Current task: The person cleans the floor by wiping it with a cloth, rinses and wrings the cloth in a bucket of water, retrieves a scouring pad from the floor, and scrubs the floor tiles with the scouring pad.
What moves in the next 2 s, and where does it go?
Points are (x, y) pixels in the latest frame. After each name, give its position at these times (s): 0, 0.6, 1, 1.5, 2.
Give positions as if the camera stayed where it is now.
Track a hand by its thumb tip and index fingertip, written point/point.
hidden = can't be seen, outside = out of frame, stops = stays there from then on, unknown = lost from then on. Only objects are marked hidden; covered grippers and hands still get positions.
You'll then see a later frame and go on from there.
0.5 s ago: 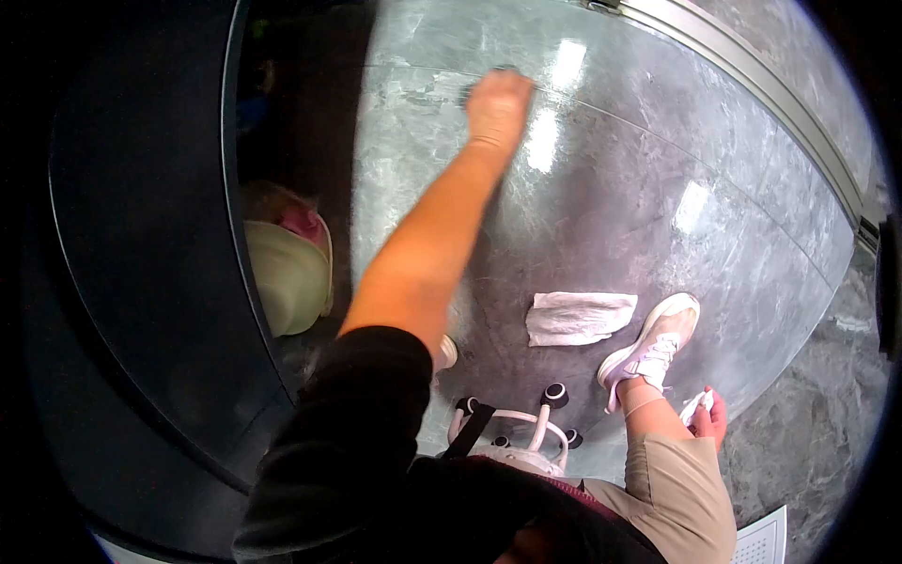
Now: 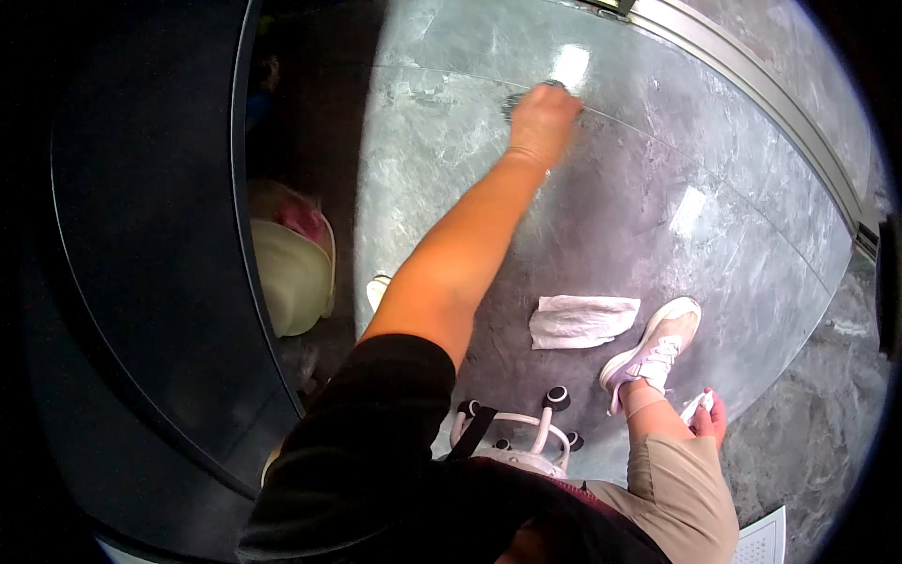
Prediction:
dark scouring pad: (533, 102) (584, 126) (512, 89) (587, 116) (540, 101)
left hand: (562, 113)/(573, 105) (612, 128)/(616, 131) (525, 87)/(532, 86) (610, 118)/(617, 120) (550, 91)/(555, 91)

